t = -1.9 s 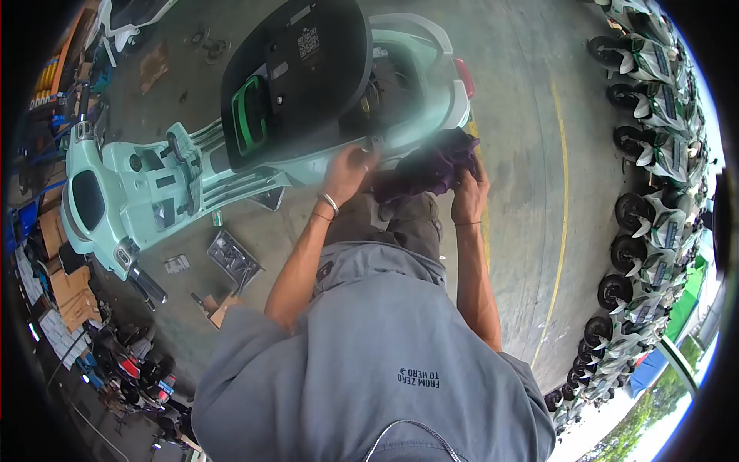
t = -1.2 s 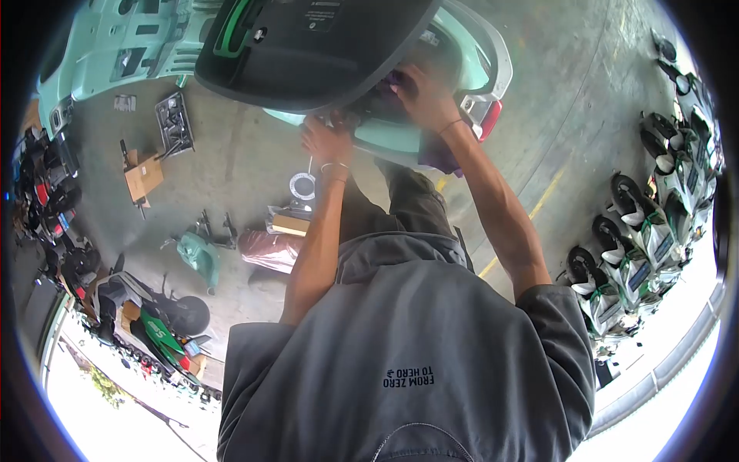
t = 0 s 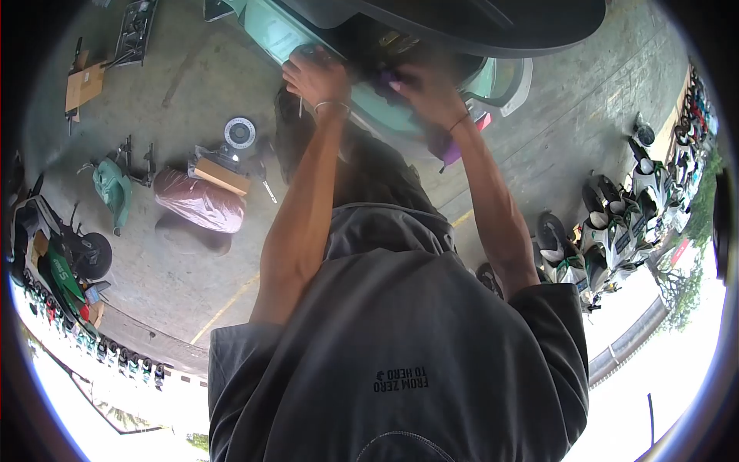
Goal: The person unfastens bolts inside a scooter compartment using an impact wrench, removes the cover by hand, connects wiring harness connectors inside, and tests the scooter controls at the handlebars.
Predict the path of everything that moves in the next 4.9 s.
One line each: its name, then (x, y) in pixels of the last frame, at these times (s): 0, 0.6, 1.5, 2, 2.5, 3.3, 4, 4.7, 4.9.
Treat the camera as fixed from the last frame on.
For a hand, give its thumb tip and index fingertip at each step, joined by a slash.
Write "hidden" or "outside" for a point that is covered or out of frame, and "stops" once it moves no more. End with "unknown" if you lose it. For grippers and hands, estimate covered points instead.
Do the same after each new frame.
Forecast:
purple cloth: (436, 129) (439, 138) (421, 122) (419, 111) (420, 89) (429, 87) (454, 81) (479, 78) (444, 86)
right hand: (406, 80)/(401, 66) (427, 77)/(427, 64) (441, 54)/(450, 46) (442, 50)/(447, 39) (458, 46)/(464, 38) (424, 67)/(431, 56) (458, 81)/(461, 64) (481, 89)/(485, 73) (440, 90)/(445, 73)

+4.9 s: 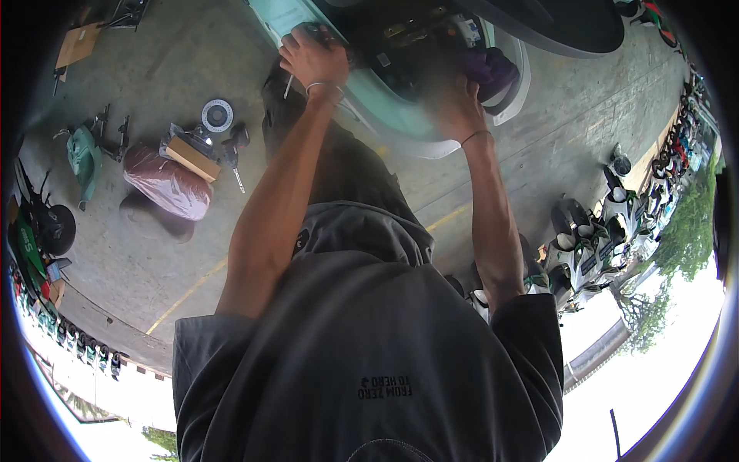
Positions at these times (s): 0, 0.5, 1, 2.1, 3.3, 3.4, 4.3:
small screwdriver: (289, 84) (288, 87) (286, 85) hidden (148, 48) (155, 81) hidden
right hand: (438, 89)/(445, 73) (423, 46)/(417, 33) (424, 50)/(419, 42) (420, 161)/(427, 149) (475, 46)/(478, 31) (459, 44)/(459, 27) (483, 56)/(486, 37)

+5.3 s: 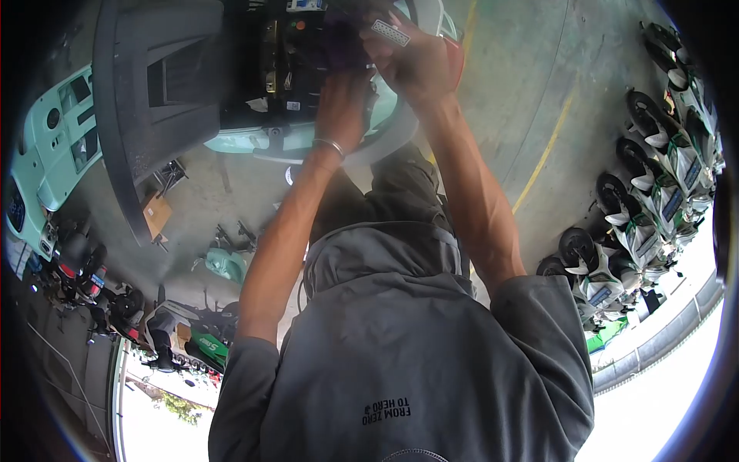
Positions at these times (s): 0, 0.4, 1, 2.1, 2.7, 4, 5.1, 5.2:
wide white connector with multicolored wires: (390, 32) (392, 36) (363, 53) (328, 72) (326, 66) (329, 79) (328, 82) (321, 78)
left hand: (374, 100)/(372, 68) (375, 110)/(365, 76) (342, 53)/(340, 54) (306, 70)/(327, 61) (309, 66)/(320, 52) (327, 77)/(322, 72) (332, 90)/(321, 79) (329, 85)/(317, 76)
right hand: (402, 20)/(373, 0) (407, 24)/outside (379, 34)/(365, 5) (351, 55)/(345, 17) (351, 50)/(348, 16) (343, 58)/(333, 50) (345, 48)/(337, 30) (342, 54)/(338, 28)

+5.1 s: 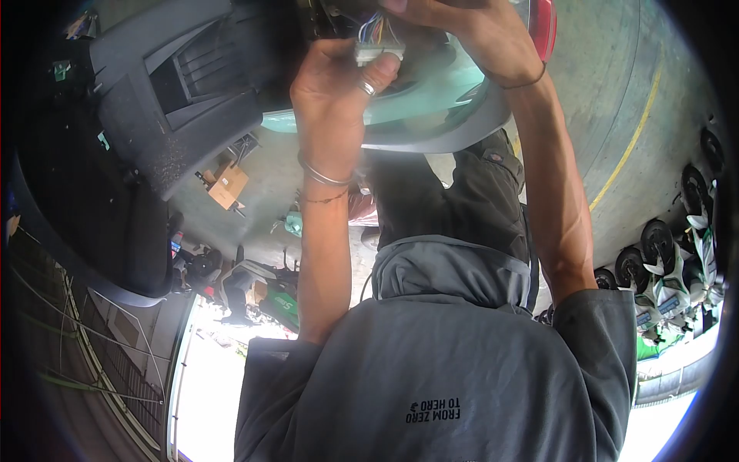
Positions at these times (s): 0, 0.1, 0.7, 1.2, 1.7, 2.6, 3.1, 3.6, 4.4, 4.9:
wide white connector with multicolored wires: (378, 51) (365, 46) (376, 38) (374, 39) (366, 31) (372, 34) (377, 35) (375, 36) (376, 39) (357, 20)
left hand: (386, 61)/(369, 46) (380, 55)/(361, 43) (387, 43)/(366, 26) (381, 43)/(360, 16) (372, 35)/(356, 14) (378, 35)/(360, 20) (349, 33)/(363, 14) (364, 33)/(356, 14) (365, 39)/(356, 19) (350, 29)/(339, 5)
right hand: outside (387, 9)/outside (396, 21)/outside (404, 2)/outside outside (393, 11)/outside (400, 8)/outside (409, 14)/outside (406, 19)/outside (387, 6)/(394, 2)

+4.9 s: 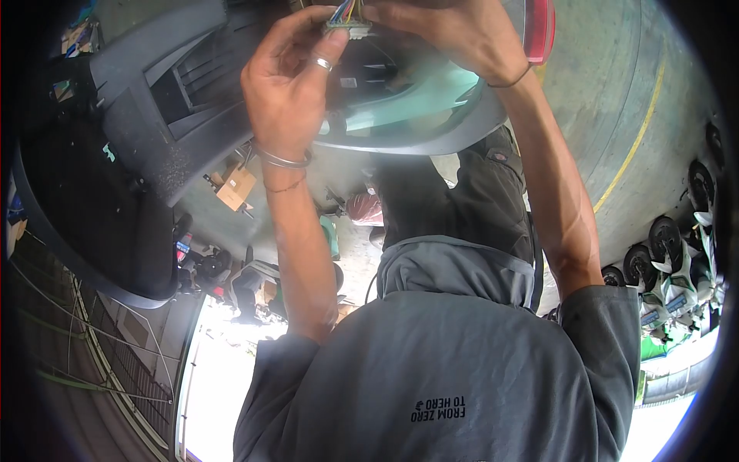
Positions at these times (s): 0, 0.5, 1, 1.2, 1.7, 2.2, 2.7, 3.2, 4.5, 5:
wide white connector with multicolored wires: (348, 28) (376, 32) (390, 41) (396, 44) (396, 44) (396, 44) hidden hidden hidden hidden
left hand: (342, 36)/(330, 12) (365, 40)/(353, 19) (355, 66)/(368, 51) (336, 62)/(332, 53) (341, 64)/(326, 55) (353, 84)/(339, 72) (351, 97)/(355, 79) (354, 98)/(323, 84) (362, 84)/(319, 74) (361, 82)/(328, 71)
right hand: (377, 11)/(385, 6) (396, 9)/outside (368, 28)/(342, 7) (374, 5)/outside outside outside (348, 90)/(304, 53) (338, 87)/(315, 73) (320, 53)/(318, 40) (306, 58)/(302, 42)

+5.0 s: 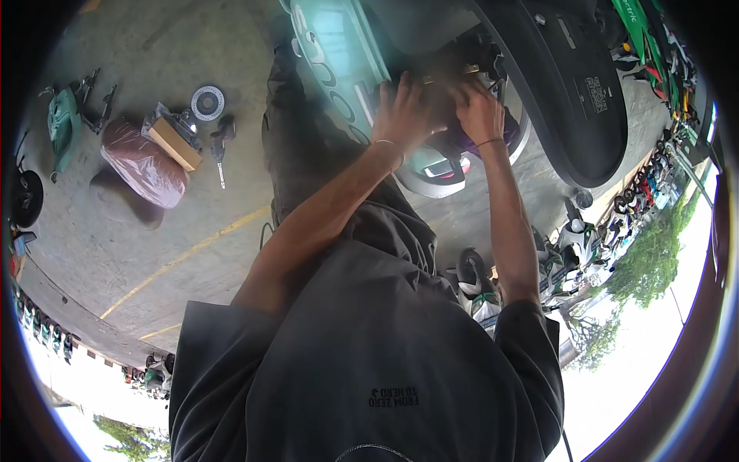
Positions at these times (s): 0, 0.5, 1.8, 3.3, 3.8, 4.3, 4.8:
wide white connector with multicolored wires: hidden (463, 132) (463, 117) hidden hidden hidden hidden
small white wire connector: hidden hidden (466, 86) (472, 128) (463, 121) (463, 118) (470, 113)
left hand: (443, 127)/(431, 94) (427, 116)/(421, 92) (424, 114)/(430, 89) (469, 126)/(472, 118) (461, 128)/(466, 116) (455, 122)/(464, 109) (462, 116)/(470, 104)
right hand: (454, 90)/(458, 83) (469, 118)/(474, 118) (470, 98)/(471, 91) (488, 135)/(487, 127) (479, 133)/(484, 125) stops

